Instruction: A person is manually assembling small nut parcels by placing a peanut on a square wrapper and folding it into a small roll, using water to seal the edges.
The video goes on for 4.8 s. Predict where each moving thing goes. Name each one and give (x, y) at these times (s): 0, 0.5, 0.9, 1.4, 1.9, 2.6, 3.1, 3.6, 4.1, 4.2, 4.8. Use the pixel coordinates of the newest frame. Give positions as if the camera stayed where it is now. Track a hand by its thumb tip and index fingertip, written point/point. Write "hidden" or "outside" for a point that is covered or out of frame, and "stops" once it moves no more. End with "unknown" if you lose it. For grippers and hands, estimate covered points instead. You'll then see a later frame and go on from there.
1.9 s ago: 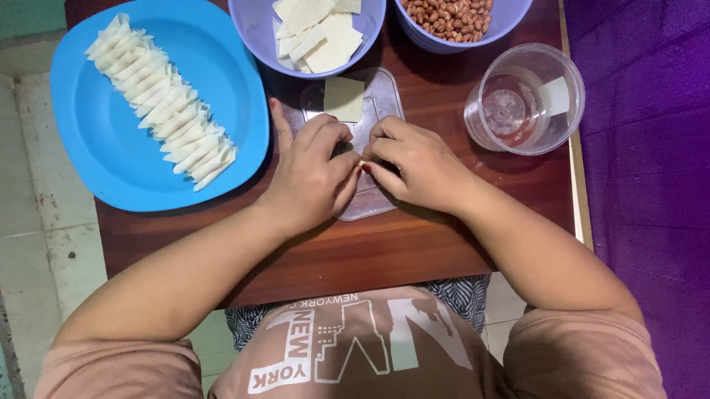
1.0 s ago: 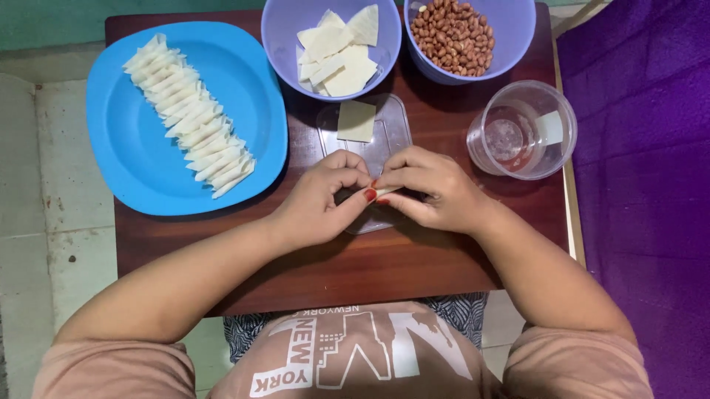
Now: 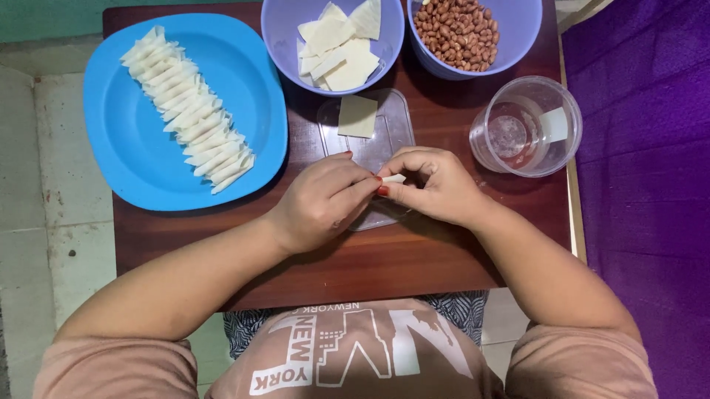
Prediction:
small white rolled parcel: (392, 180) (376, 174) (153, 101) (183, 123) (190, 123) (180, 116) (180, 116) hidden hidden hidden hidden
square white pastry wrapper: (357, 116) (357, 116) (357, 116) (357, 116) (357, 116) (357, 116) (357, 114) (370, 130) (379, 132) (380, 132) (379, 139)
left hand: (376, 187)/(381, 181) (356, 182)/(362, 177) (144, 113)/(140, 97) (165, 138)/(175, 131) (181, 136)/(185, 135) (164, 123)/(168, 118) (348, 148)/(348, 149) (362, 137)/(366, 134) (375, 139)/(382, 134) (379, 142)/(386, 137) (382, 146)/(385, 145)
right hand: (381, 187)/(383, 183) (387, 172)/(383, 172) (379, 175)/(373, 169) (368, 176)/(369, 171) (365, 178)/(366, 174) (370, 167)/(363, 154) (390, 143)/(372, 124) (387, 149)/(382, 140) (389, 142)/(390, 133) (390, 140)/(390, 133) (395, 144)/(390, 141)

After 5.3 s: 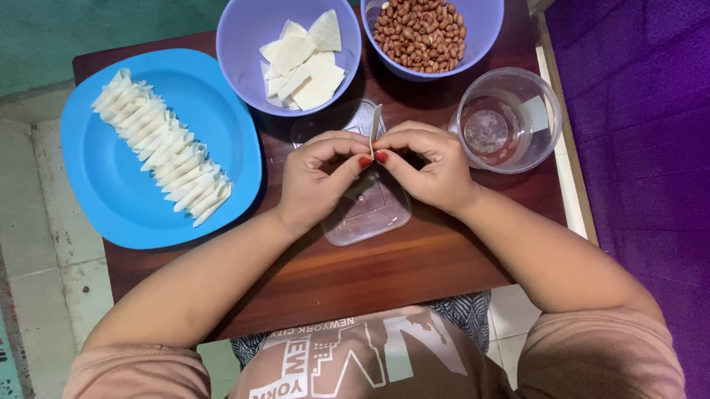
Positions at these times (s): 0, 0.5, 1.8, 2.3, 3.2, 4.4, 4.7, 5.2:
square white pastry wrapper: (374, 131) (373, 132) (375, 133) (381, 136) (367, 151) (367, 151) (369, 154) (350, 142)
left hand: (371, 159)/(371, 156) (369, 160)/(368, 154) (366, 154)/(366, 152) (377, 166)/(371, 154) (359, 160)/(363, 154) (363, 166)/(355, 160) (373, 169)/(365, 153) (334, 144)/(332, 116)

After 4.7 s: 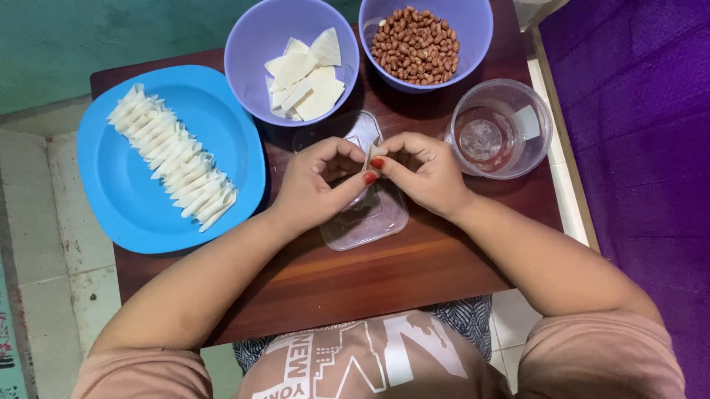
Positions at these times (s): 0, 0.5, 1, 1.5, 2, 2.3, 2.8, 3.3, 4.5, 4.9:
square white pastry wrapper: (369, 161) (351, 150) (301, 127) (330, 141) (337, 147) (339, 141) (337, 131) stops
square white pastry wrapper: (376, 154) (373, 154) (353, 214) (351, 196) (358, 198) (360, 194) (359, 190) (360, 180) (367, 181) (367, 181)
left hand: (373, 176)/(366, 160) (336, 151)/(334, 125) (279, 130)/(289, 109) (317, 150)/(329, 136) (313, 155)/(317, 157) (330, 188)/(329, 165) (334, 192)/(335, 144) (330, 212)/(339, 183) (364, 230)/(362, 192) (359, 232)/(355, 193)
right hand: (378, 159)/(378, 154) (381, 153)/(382, 147) (361, 207)/(356, 213) (365, 185)/(353, 177) (370, 185)/(360, 177) (369, 181)/(364, 171) (369, 174)/(364, 167) (371, 174)/(366, 166) (407, 166)/(386, 161) (484, 34)/(460, 11)

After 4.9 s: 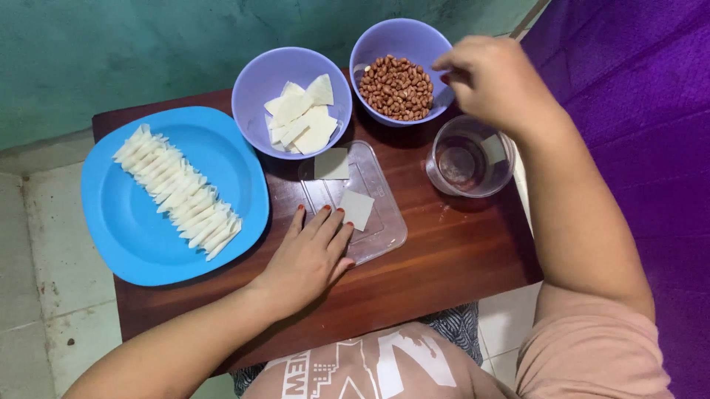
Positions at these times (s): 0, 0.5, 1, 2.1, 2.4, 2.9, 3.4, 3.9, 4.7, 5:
reddish-brown peanut: hidden hidden hidden (355, 227) (353, 241) hidden hidden hidden hidden hidden
left hand: (352, 261)/(347, 223) (356, 263)/(352, 225) (355, 264)/(353, 227) (355, 251)/(353, 227) (352, 243)/(348, 229) stops
right hand: (460, 82)/(438, 62) (421, 74)/(418, 71) (426, 85)/(413, 74) (364, 224)/(365, 229) (357, 233)/(354, 239) (360, 234)/(350, 242) (360, 235)/(349, 239) (357, 239)/(348, 240) (358, 238)/(349, 238) (360, 232)/(343, 231)

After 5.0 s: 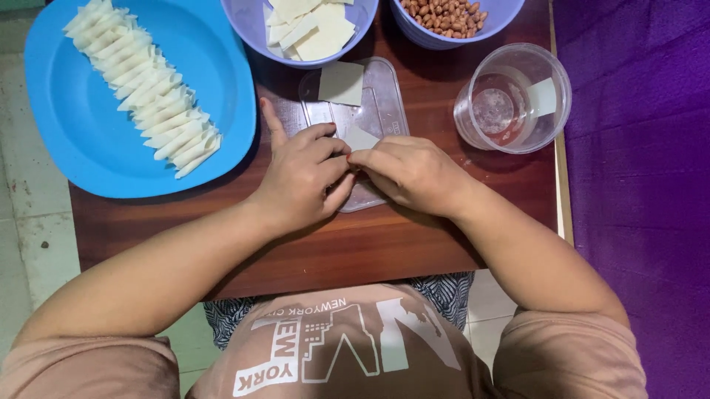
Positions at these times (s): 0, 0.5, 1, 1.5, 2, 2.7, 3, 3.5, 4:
square white pastry wrapper: (359, 142) (358, 142) (357, 143) (358, 142) (358, 153) (360, 152) stops
right hand: (369, 161)/(350, 157) (379, 164)/(353, 150) (370, 161)/(350, 149) (370, 161)/(351, 153) (374, 163)/(350, 137) (375, 160)/(352, 128) (387, 152)/(354, 125) (383, 152)/(356, 128) (379, 154)/(353, 128)

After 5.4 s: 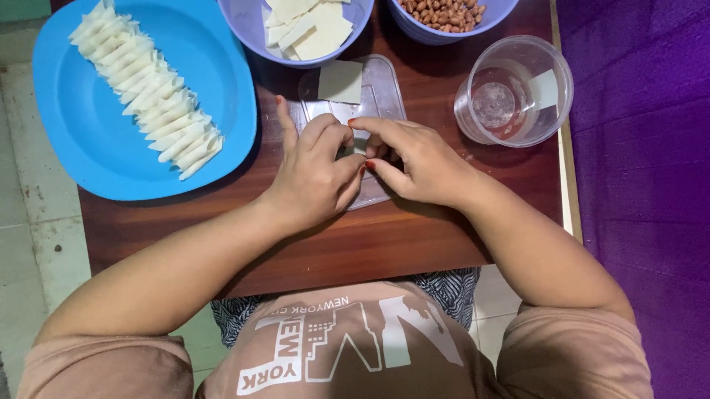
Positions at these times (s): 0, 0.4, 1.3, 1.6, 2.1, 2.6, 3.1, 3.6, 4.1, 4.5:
right hand: (374, 160)/(353, 122) (375, 160)/(355, 120) (374, 160)/(353, 122) (376, 158)/(353, 120) (392, 149)/(354, 122) (375, 156)/(353, 124) (378, 149)/(355, 116) (385, 146)/(356, 115) (371, 160)/(354, 122) (372, 154)/(354, 121)

